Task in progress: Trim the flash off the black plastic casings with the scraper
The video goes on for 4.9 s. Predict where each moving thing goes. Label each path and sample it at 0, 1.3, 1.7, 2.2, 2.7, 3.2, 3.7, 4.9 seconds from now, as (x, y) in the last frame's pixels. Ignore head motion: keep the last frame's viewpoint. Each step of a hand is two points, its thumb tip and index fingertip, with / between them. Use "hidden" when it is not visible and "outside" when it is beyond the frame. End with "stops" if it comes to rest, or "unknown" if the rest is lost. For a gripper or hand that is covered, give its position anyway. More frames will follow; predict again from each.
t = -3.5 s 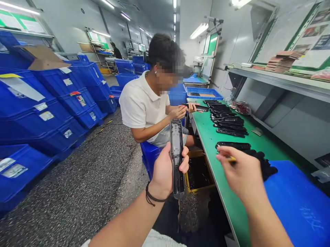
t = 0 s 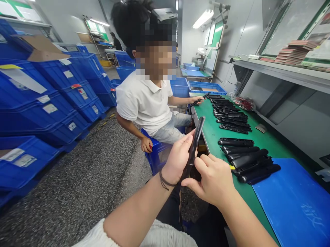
yellow-handled scraper: (230, 168) (193, 170) (202, 166) (204, 178) (246, 171) hidden hidden (233, 168)
black plastic casing: (192, 152) hidden (188, 165) (189, 170) (196, 166) (192, 177) (197, 182) (192, 158)
right hand: (180, 181)/(195, 171) (185, 168)/(187, 168) (198, 171)/(196, 173) (182, 189)/(204, 184) (194, 175)/(206, 173) (213, 158)/(216, 158) (207, 165)/(219, 172) (185, 178)/(198, 175)

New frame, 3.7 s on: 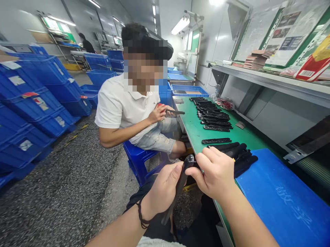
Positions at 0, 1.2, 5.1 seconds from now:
black plastic casing: (179, 185) (172, 162) hidden
left hand: (182, 162)/(183, 183) (168, 133)/(174, 152) (204, 170)/(223, 178)
right hand: (186, 167)/(201, 171) (165, 184)/(182, 178) unknown

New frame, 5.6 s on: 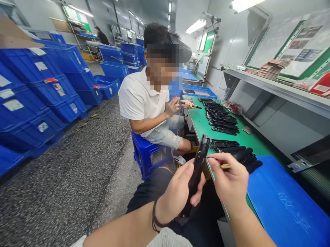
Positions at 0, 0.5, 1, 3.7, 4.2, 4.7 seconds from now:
yellow-handled scraper: (225, 166) (184, 187) (187, 192) (231, 168) (221, 170) (234, 182)
black plastic casing: (196, 173) (173, 157) (174, 155) (196, 157) (186, 150) (174, 141)
left hand: (192, 161)/(205, 162) (170, 146)/(176, 144) (172, 146)/(180, 143) (196, 145)/(200, 145) (187, 134)/(189, 137) (171, 131)/(175, 136)
right hand: (211, 163)/(209, 164) (179, 182)/(181, 178) (183, 182)/(183, 191) (188, 177)/(200, 173) (178, 182)/(192, 179) (213, 172)/(198, 157)

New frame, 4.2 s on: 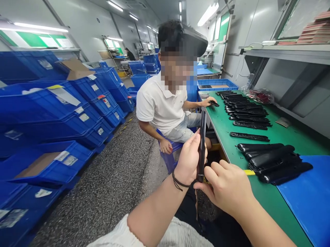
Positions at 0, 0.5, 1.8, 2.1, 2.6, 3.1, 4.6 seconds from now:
yellow-handled scraper: (247, 173) (268, 188) hidden (277, 174) (275, 167) hidden (246, 175)
black plastic casing: (202, 148) (189, 138) (211, 175) (214, 170) (218, 182) (221, 186) (198, 153)
left hand: (202, 131)/(204, 134) (186, 128)/(190, 133) (215, 161)/(211, 174) (212, 153)/(212, 170) (215, 155)/(219, 169) (226, 165)/(226, 183) (193, 118)/(201, 134)
right hand: (195, 183)/(211, 180) (237, 174)/(218, 155) (205, 193)/(225, 186) (212, 182)/(228, 182) (229, 166)/(231, 174) (229, 170)/(242, 173) (188, 199)/(209, 184)

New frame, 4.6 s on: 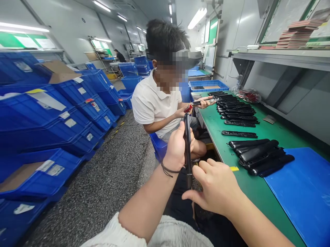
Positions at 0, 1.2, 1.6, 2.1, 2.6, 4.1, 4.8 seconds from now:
yellow-handled scraper: (233, 169) (213, 169) (211, 165) (206, 163) (247, 166) (271, 156) (259, 149)
black plastic casing: (188, 151) (191, 143) (197, 159) (194, 164) (197, 165) (212, 165) (199, 182)
left hand: (183, 118)/(190, 133) (172, 129)/(178, 131) (192, 146)/(191, 158) (191, 150)/(188, 159) (194, 151)/(190, 160) (217, 163)/(205, 177) (208, 150)/(206, 177)
right hand: (180, 195)/(200, 180) (204, 160)/(203, 163) (201, 169)/(203, 160) (195, 175)/(202, 166) (195, 175)/(211, 177) (215, 166)/(231, 169) (217, 155)/(223, 164)

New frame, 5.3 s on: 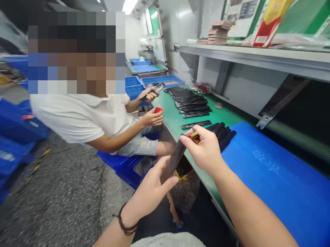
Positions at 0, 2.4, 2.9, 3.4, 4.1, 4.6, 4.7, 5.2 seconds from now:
yellow-handled scraper: (194, 135) hidden (203, 129) (160, 176) (163, 174) (149, 202) (155, 192) (155, 171)
black plastic casing: hidden hidden (181, 175) (153, 170) (120, 164) (120, 160) (118, 160) (132, 158)

